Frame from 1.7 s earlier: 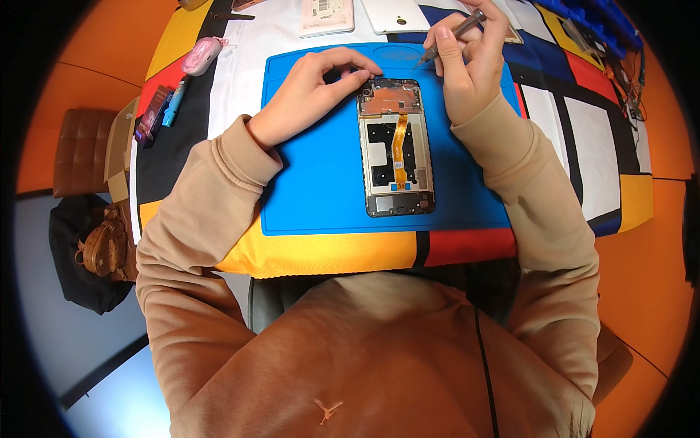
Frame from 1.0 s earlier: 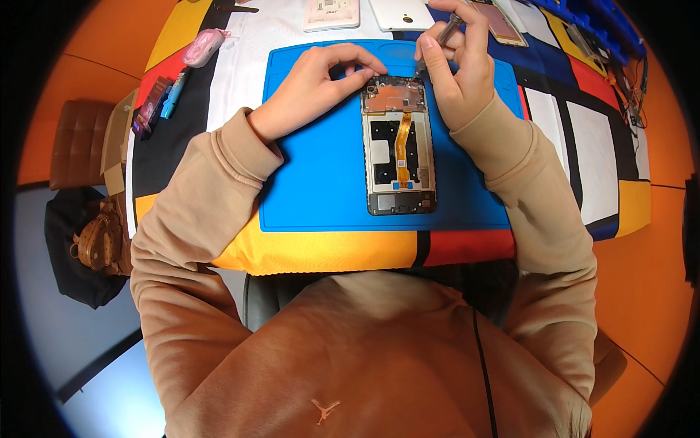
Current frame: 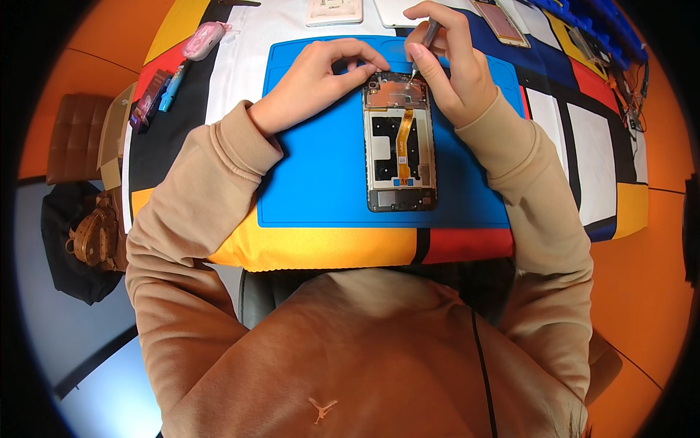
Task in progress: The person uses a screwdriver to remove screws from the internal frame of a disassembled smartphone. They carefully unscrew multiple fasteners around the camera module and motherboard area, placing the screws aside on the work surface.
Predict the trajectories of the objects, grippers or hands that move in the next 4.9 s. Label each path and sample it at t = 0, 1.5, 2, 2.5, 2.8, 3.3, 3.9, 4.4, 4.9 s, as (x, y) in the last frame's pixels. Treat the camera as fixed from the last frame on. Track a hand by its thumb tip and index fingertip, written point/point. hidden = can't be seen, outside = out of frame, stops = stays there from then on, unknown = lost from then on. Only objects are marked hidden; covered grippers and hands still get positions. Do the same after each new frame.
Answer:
right hand: (417, 50)/(412, 14) (426, 43)/(431, 23) (426, 42)/(435, 26) stops

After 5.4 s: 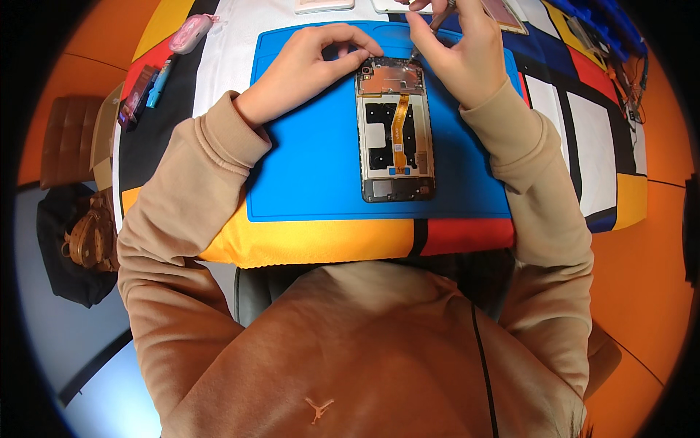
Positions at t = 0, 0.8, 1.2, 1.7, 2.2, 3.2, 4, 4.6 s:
gray precision screwdriver: (435, 23) (438, 21) (473, 18) (481, 16) (426, 36) (428, 33) (443, 28) (461, 30)
left hand: (366, 58)/(373, 57) (364, 58)/(372, 57) (361, 59)/(369, 57) (361, 59)/(369, 57) (367, 76)/(370, 62) (374, 77)/(372, 68) (374, 73)/(374, 62) (369, 66)/(377, 58)
right hand: (419, 19)/(433, 12) (418, 23)/(428, 5) (473, 3)/(487, 1) (475, 2)/(486, 1) (425, 27)/(442, 12) (421, 27)/(443, 10) (435, 21)/(457, 5) (452, 15)/(463, 4)

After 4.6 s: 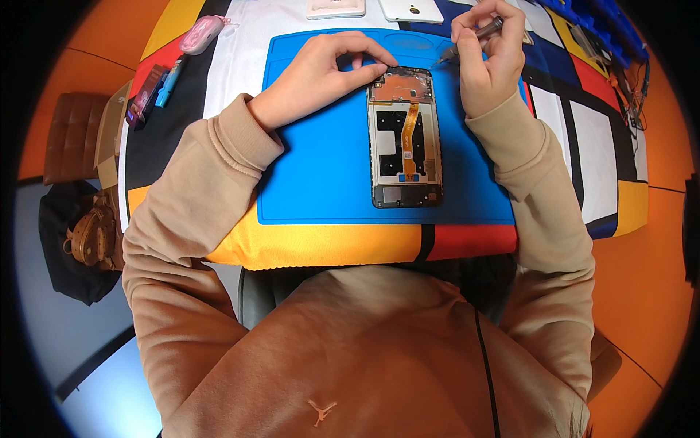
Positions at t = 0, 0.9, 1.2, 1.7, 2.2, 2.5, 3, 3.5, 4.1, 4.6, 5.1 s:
gray precision screwdriver: (469, 41) (453, 34) (454, 33) (452, 32) (453, 32) (454, 34) (451, 35) (454, 34) (454, 36) (456, 34) (457, 31)
right hand: (461, 25)/(472, 15) (445, 35)/(449, 17) (446, 33)/(452, 18) (447, 39)/(449, 16) (445, 38)/(450, 15) (442, 35)/(448, 11) (443, 42)/(444, 21) (442, 29)/(448, 11) (447, 31)/(449, 9) (446, 29)/(451, 7) (444, 21)/(457, 6)

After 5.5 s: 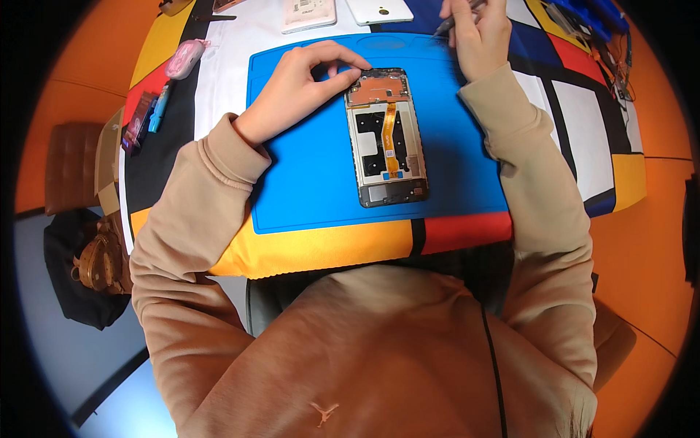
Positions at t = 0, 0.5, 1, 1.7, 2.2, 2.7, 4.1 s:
gray precision screwdriver: (457, 15) (453, 16) (402, 36) (400, 37) (420, 35) (417, 36) (401, 40)
right hand: outside outside (410, 14)/(409, 11) (404, 16)/(403, 9) (424, 12)/(423, 7) (420, 12)/(419, 8) (406, 16)/(406, 12)

